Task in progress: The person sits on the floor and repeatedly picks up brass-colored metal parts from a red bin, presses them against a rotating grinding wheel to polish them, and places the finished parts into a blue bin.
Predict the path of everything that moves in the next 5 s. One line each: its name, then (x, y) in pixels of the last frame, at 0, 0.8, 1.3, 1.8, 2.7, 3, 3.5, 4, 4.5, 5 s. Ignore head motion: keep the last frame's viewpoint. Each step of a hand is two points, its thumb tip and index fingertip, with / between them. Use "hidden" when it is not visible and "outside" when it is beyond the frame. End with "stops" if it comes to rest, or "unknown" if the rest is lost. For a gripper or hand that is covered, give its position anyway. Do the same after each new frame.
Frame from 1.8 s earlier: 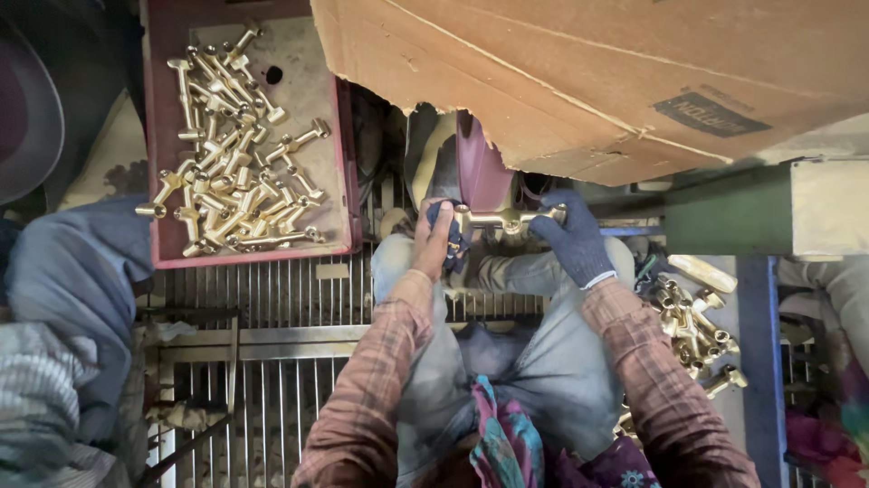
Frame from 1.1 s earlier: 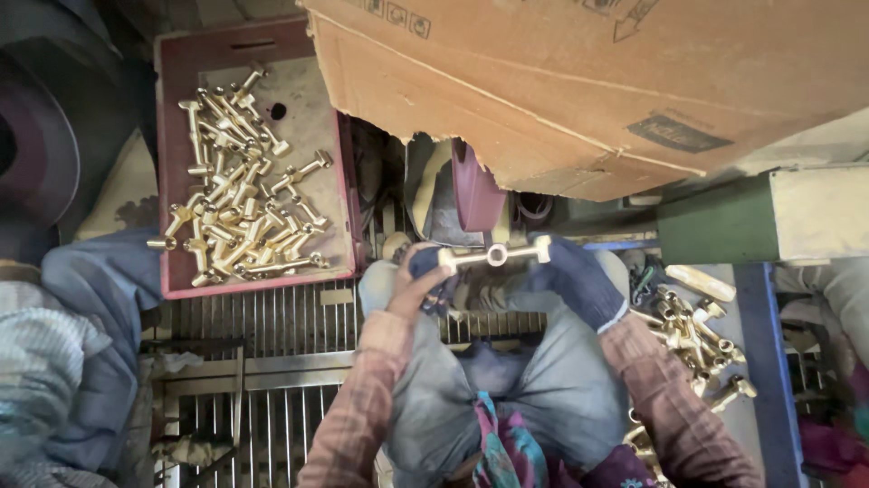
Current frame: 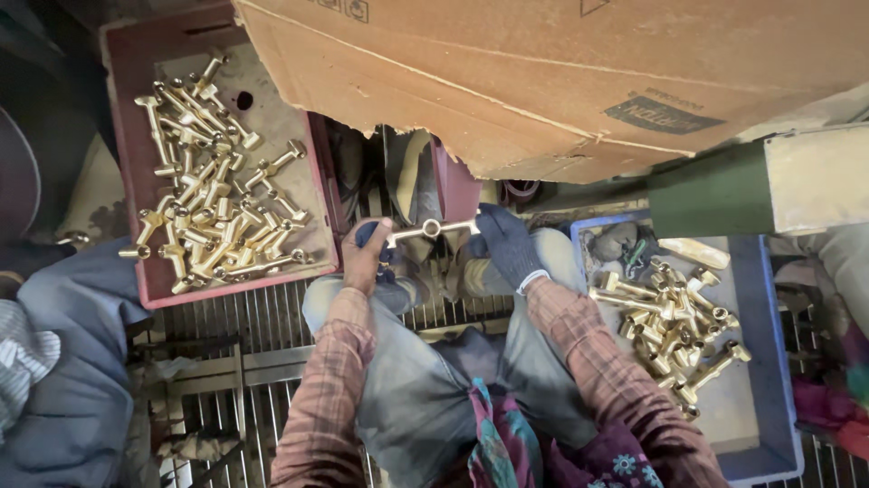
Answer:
brass T-shaped pipe fitting: (432, 229) (438, 237) (430, 231) (434, 237) (475, 226) (473, 224) (474, 225) (484, 234) (473, 218) (456, 244)
dark blue cloth pad: (375, 243) (375, 245) (369, 237) (375, 256) (430, 244) (431, 244) (438, 251) (427, 243) (430, 242) (388, 252)
left hand: (387, 221)/(389, 224) (389, 231)/(387, 223) (383, 223)/(373, 217) (385, 236)/(382, 243) (416, 213)/(423, 220) (417, 212)/(428, 215) (425, 219)/(436, 226) (416, 220)/(421, 227) (415, 205)/(428, 216) (412, 252)/(402, 233)
right hand: (481, 218)/(475, 209) (496, 227)/(483, 224) (484, 225)/(474, 214) (483, 218)/(483, 243) (506, 217)/(505, 202) (502, 209)/(503, 214) (501, 217)/(494, 220) (519, 234)/(523, 212) (500, 203)/(506, 215) (516, 240)/(503, 220)

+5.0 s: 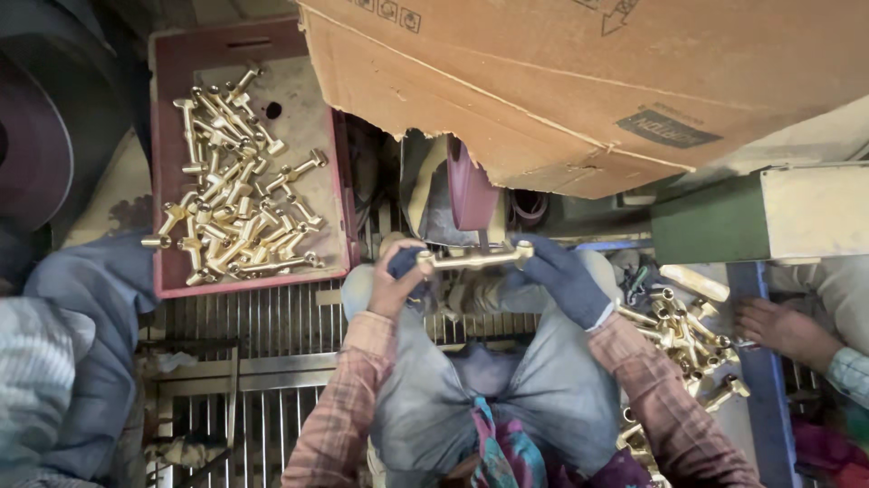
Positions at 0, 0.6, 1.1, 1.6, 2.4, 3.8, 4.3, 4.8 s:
brass T-shaped pipe fitting: (474, 259) (451, 241) (444, 241) (453, 241) (388, 227) (306, 194) stops
brass T-shaped pipe fitting: hidden hidden hidden hidden hidden (589, 313) (502, 267) (494, 253)
dark blue cloth pad: (406, 266) (390, 247) (395, 261) (392, 244) (333, 205) (437, 290) (434, 266) (438, 260)
left hand: (429, 268)/(421, 249) (410, 235)/(404, 229) (399, 222)/(397, 241) (414, 241)/(407, 226) (362, 206)/(341, 197) (437, 277)/(436, 264) (441, 247)/(444, 243) (435, 237)/(445, 243)
right hand: (530, 262)/(518, 243) (497, 234)/(487, 227) (491, 229)/(484, 248) (505, 241)/(494, 224) (508, 262)/(495, 271) (631, 314)/(638, 302) (531, 270)/(537, 240) (519, 255)/(524, 229)

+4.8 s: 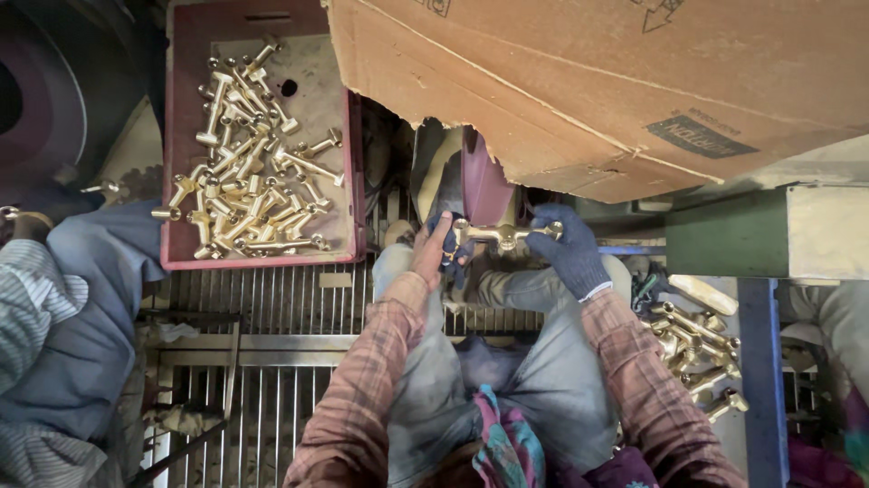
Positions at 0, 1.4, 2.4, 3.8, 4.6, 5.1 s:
brass T-shaped pipe fitting: (505, 235) (505, 223) (514, 228) (472, 229) (463, 221) (460, 216)
dark blue cloth pad: (448, 237) (457, 245) (454, 229) (405, 226) (409, 219) (405, 218)
left hand: (448, 213)/(457, 220) (451, 213)/(462, 219) (451, 208)/(458, 213) (420, 217)/(417, 208) (413, 197)/(417, 205) (421, 204)/(419, 207)
right hand: (531, 239)/(539, 213) (526, 213)/(523, 217) (542, 234)/(547, 215) (524, 236)/(521, 207) (508, 221)/(501, 210) (507, 210)/(498, 209)

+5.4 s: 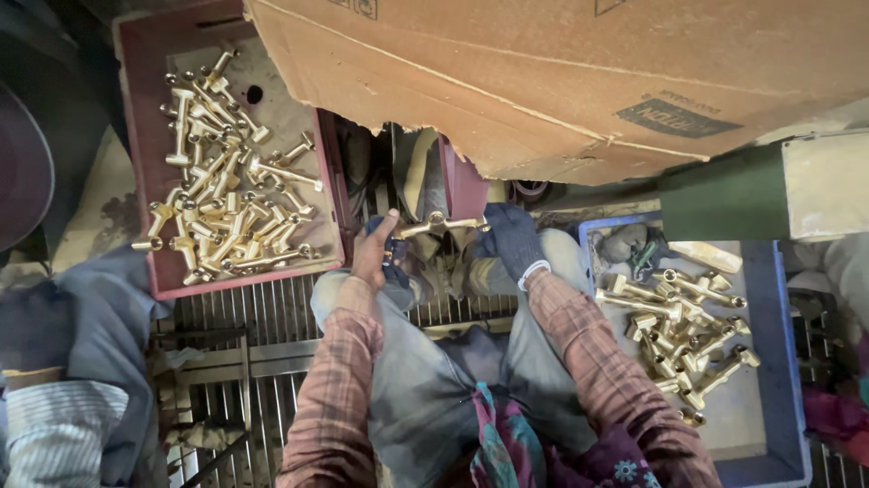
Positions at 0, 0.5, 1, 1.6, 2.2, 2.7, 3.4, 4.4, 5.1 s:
brass T-shaped pipe fitting: (437, 224) (437, 223) (448, 248) (440, 216) (484, 257) (490, 228) stops
dark blue cloth pad: (390, 247) (391, 249) (381, 254) (386, 232) (420, 277) (436, 241) (438, 242) (446, 251) (434, 239)
left hand: (395, 212)/(395, 223) (392, 204)/(398, 224) (395, 248)/(391, 237) (394, 213)/(399, 209) (410, 245)/(427, 246) (426, 213)/(435, 222) (425, 212)/(440, 225) (434, 223)/(444, 225) (422, 215)/(428, 220)
right hand: (488, 207)/(479, 216) (487, 205)/(482, 232) (508, 248)/(496, 226) (490, 205)/(481, 213) (519, 260)/(521, 246) (522, 230)/(525, 214) (513, 217)/(515, 211) (506, 204)/(512, 221) (518, 231)/(527, 210)

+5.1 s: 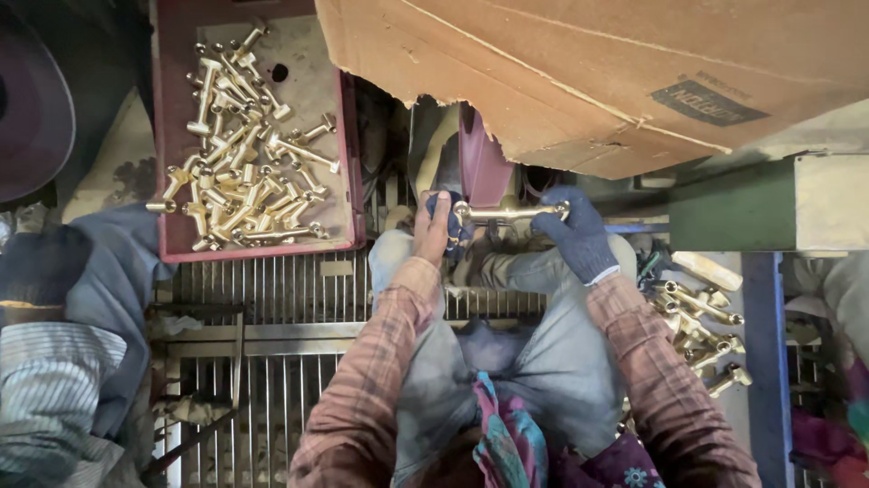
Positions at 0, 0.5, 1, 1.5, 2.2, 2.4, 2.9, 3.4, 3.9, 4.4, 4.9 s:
brass T-shaped pipe fitting: (509, 213) (505, 209) (511, 234) (472, 222) (464, 209) (464, 208) (462, 210) (461, 206) (466, 220) (462, 213) (465, 205)
dark blue cloth pad: (452, 220) (458, 228) (452, 261) (402, 223) (409, 213) (408, 211) (408, 219) (405, 220) (399, 224) (404, 215) (408, 222)
left hand: (444, 195)/(449, 201) (448, 196)/(454, 203) (444, 219)/(454, 225) (408, 204)/(412, 202) (409, 186)/(415, 196) (408, 184)/(414, 195) (412, 192)/(418, 191) (411, 189)/(411, 205) (410, 215)/(412, 204) (415, 194)/(417, 192) (407, 190)/(416, 190)
right hand: (539, 218)/(549, 198) (532, 197)/(531, 198) (549, 225)/(546, 222) (522, 232)/(523, 197) (508, 214)/(504, 200) (508, 214)/(502, 199) (511, 209)/(506, 199) (512, 197)/(501, 208) (527, 231)/(518, 212) (515, 212)/(505, 199) (517, 193)/(506, 208)

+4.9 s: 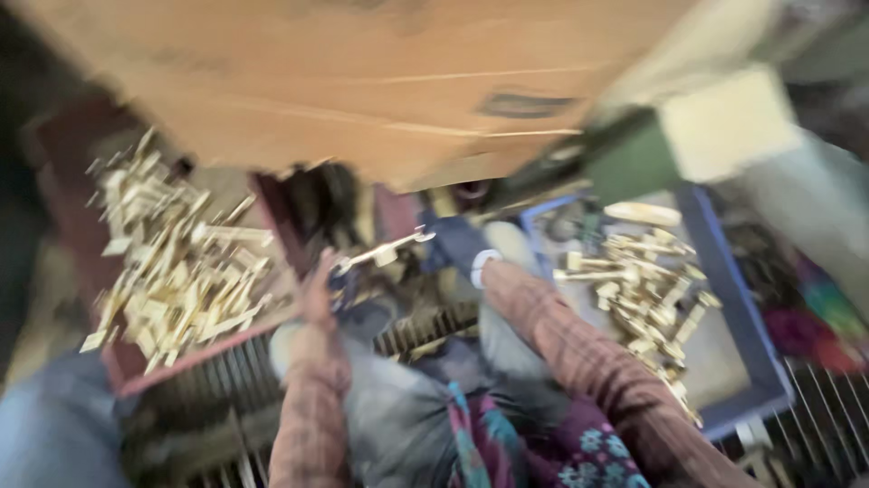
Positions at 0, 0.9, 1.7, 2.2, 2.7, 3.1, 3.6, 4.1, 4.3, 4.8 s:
brass T-shaped pipe fitting: (384, 249) (425, 289) (422, 244) (418, 245) (428, 250) (424, 245) (422, 241) (404, 269) (384, 264) (378, 255)
dark blue cloth pad: (339, 285) (365, 290) (387, 271) (389, 277) (392, 295) (376, 270) (389, 274) (343, 294) (322, 292) (325, 281)
left hand: (326, 256)/(336, 252) (363, 262)/(370, 262) (363, 245)/(376, 247) (369, 250)/(382, 254) (368, 264)/(378, 264) (360, 251)/(368, 254) (365, 244)/(385, 252) (366, 292)/(350, 276) (346, 283)/(330, 269) (337, 259)/(335, 257)
right hand: (426, 222)/(422, 238) (465, 312)/(460, 286) (442, 228)/(442, 222) (441, 230)/(436, 226) (455, 235)/(457, 236) (450, 242)/(451, 220) (433, 215)/(443, 232) (450, 261)/(437, 242) (430, 251)/(419, 225) (417, 238)/(411, 232)

